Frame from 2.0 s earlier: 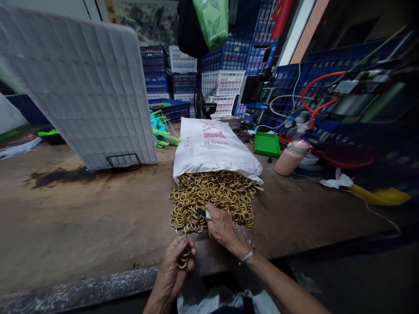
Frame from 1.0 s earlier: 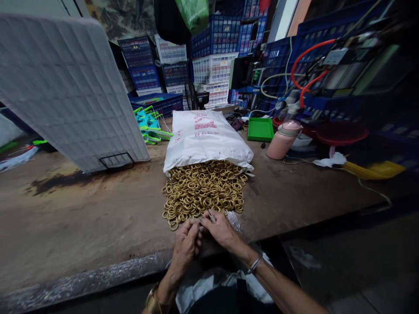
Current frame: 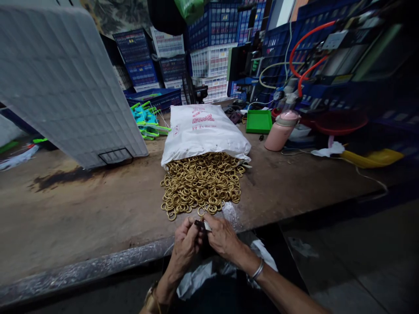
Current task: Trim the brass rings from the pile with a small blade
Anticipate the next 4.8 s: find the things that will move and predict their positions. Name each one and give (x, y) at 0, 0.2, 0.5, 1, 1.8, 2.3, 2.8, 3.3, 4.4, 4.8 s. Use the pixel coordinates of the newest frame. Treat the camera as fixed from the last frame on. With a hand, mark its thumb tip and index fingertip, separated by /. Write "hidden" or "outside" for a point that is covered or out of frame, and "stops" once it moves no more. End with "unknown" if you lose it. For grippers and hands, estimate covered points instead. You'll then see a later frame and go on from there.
small blade with white-wrapped handle: (205, 226) (205, 226) (204, 226) (208, 201) (214, 194) (214, 206) (215, 209) (213, 215) (209, 215) (202, 202)
handful of brass rings: hidden hidden hidden (189, 244) (187, 233) hidden hidden hidden hidden (185, 248)
brass ring: hidden hidden hidden hidden (206, 193) (198, 213) (200, 217) (201, 224) (198, 230) hidden
left hand: (200, 221)/(198, 228) (199, 222)/(197, 228) (198, 224)/(197, 233) (192, 224)/(194, 231) (192, 216)/(193, 217) (196, 210)/(198, 214) (198, 218)/(199, 225) (202, 222)/(202, 232) (197, 227)/(198, 236) (189, 226)/(192, 232)
right hand: (212, 233)/(202, 226) (210, 231)/(202, 225) (212, 232)/(203, 225) (212, 204)/(207, 200) (207, 194)/(205, 196) (201, 210)/(203, 213) (203, 211)/(205, 217) (201, 217)/(203, 222) (216, 223)/(209, 218) (208, 205)/(204, 201)

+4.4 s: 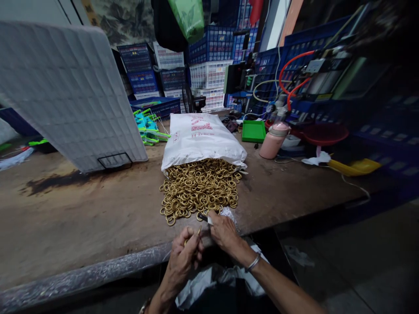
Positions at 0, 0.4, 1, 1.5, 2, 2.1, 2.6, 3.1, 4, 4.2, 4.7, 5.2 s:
small blade with white-wrapped handle: (208, 220) (201, 206) (208, 206) (211, 219) (209, 221) (209, 221) (208, 227) (204, 230) (206, 224) (202, 231) (210, 222) (209, 199)
handful of brass rings: hidden (186, 251) (186, 240) hidden hidden hidden hidden hidden hidden hidden hidden (199, 271)
brass ring: hidden hidden (200, 205) (196, 222) (199, 227) (200, 227) (199, 227) (199, 232) (197, 231) (197, 234) (202, 244) hidden
left hand: (198, 230)/(199, 239) (189, 229)/(192, 235) (190, 221)/(190, 225) (193, 219)/(194, 226) (201, 227)/(203, 230) (200, 228)/(202, 232) (197, 226)/(197, 234) (198, 227)/(197, 234) (197, 234)/(195, 244) (197, 232)/(194, 242) (202, 248)/(200, 258) (204, 255)/(200, 256)
right hand: (215, 227)/(208, 223) (207, 210)/(204, 206) (201, 207)/(199, 210) (199, 219)/(199, 222) (201, 218)/(204, 227) (201, 219)/(205, 228) (210, 231)/(203, 230) (212, 237)/(201, 226) (213, 232)/(205, 228) (211, 239)/(200, 232) (218, 229)/(210, 224) (212, 203)/(211, 201)

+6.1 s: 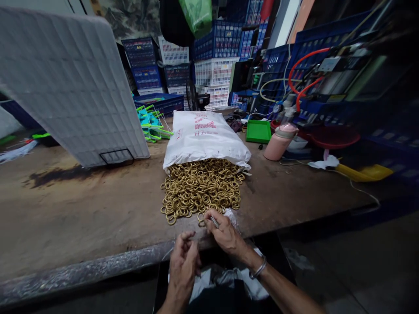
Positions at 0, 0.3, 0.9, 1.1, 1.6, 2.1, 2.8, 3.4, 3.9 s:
small blade with white-wrapped handle: (214, 222) (212, 230) (212, 227) (206, 235) (201, 227) (196, 221) (210, 220) (207, 221) (204, 228)
brass ring: (206, 219) (200, 231) (200, 234) (197, 235) (197, 240) (184, 242) hidden hidden hidden
brass ring: (201, 217) (201, 217) (201, 217) (201, 217) (201, 217) (200, 222) (197, 229) (196, 230) (194, 227)
left hand: (198, 240)/(195, 236) (199, 232)/(199, 235) (197, 234)/(197, 241) (196, 232)/(196, 239) (195, 242)/(196, 249) (184, 237)/(186, 237) (196, 229)/(197, 232) (193, 228)/(194, 239) (191, 228)/(191, 234)
right hand: (206, 220)/(205, 224) (202, 228)/(205, 234) (205, 226)/(205, 233) (209, 240)/(201, 238) (210, 232)/(203, 225) (206, 223)/(202, 218) (200, 224)/(203, 230) (198, 222)/(200, 229) (201, 229)/(199, 233)

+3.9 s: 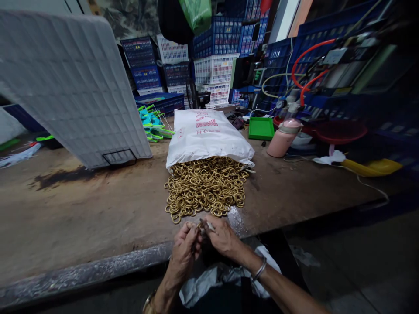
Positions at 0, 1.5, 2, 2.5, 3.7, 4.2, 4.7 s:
small blade with white-wrapped handle: (209, 226) (219, 204) (221, 208) (223, 203) (222, 201) (215, 207) (216, 206)
brass ring: hidden hidden (214, 217) (211, 212) (208, 214) (206, 209) (205, 210)
left hand: (196, 227)/(196, 233) (194, 228)/(195, 229) (207, 211)/(205, 211) (212, 213)/(207, 209) unknown
right hand: (207, 228)/(204, 231) (222, 207)/(221, 204) (217, 207)/(216, 208) (215, 205)/(216, 207) (212, 207)/(214, 208) (207, 207)/(205, 211) (206, 205)/(209, 212)

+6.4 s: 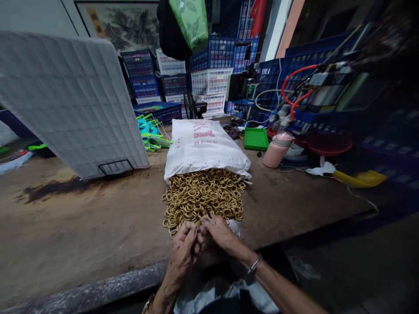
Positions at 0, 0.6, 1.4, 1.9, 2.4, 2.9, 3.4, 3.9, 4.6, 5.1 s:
small blade with white-wrapped handle: (211, 221) (207, 224) (204, 227) (204, 234) (196, 236) (182, 217) (177, 215) (194, 215) (203, 226) (201, 232)
brass ring: (198, 227) (196, 227) (194, 232) (194, 235) (189, 238) (172, 250) hidden hidden hidden hidden
brass ring: hidden hidden hidden hidden hidden hidden hidden (184, 227) (193, 231) (192, 233)
small bunch of brass rings: hidden hidden (189, 254) (189, 254) (179, 264) (168, 274) (164, 263) hidden hidden hidden
left hand: (196, 226)/(196, 233) (194, 226)/(193, 232) (195, 230)/(192, 231) (195, 233)/(190, 235) (187, 232)/(182, 237) (173, 251)/(173, 245) (167, 236)/(167, 245) (182, 232)/(181, 224) (194, 233)/(194, 240) (190, 232)/(190, 239)
right hand: (204, 218)/(205, 230) (199, 224)/(198, 228) (194, 228)/(194, 231) (209, 237)/(202, 236) (204, 235)/(198, 232) (190, 219)/(182, 213) (184, 217)/(180, 215) (188, 226)/(188, 229) (193, 224)/(198, 235) (201, 234)/(198, 237)

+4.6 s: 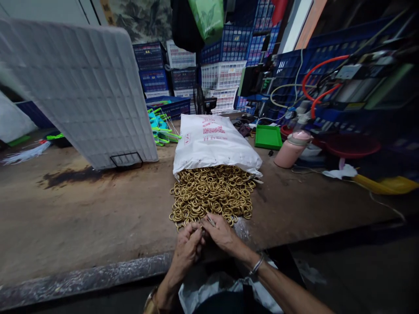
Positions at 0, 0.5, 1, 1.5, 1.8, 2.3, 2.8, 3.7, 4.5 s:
small blade with white-wrapped handle: (211, 222) (209, 227) (204, 221) (181, 214) (184, 212) (208, 213) (216, 216) (224, 237) (216, 242)
brass ring: (202, 226) (201, 227) (196, 240) hidden hidden hidden hidden hidden hidden
brass ring: hidden hidden hidden hidden hidden (198, 218) (204, 225) (214, 238) (213, 243)
left hand: (203, 227)/(202, 234) (199, 226)/(198, 233) (192, 240)/(192, 247) (175, 238)/(179, 236) (177, 232)/(179, 234) (195, 221)/(193, 216) (203, 225)/(204, 226) (215, 239)/(212, 245) (212, 242)/(210, 251)
right hand: (202, 219)/(206, 230) (208, 229)/(206, 232) (212, 226)/(205, 223) (189, 212)/(186, 212) (192, 213)/(189, 211) (205, 222)/(207, 225) (206, 219)/(209, 229) (219, 237)/(218, 244) (223, 250)/(215, 247)

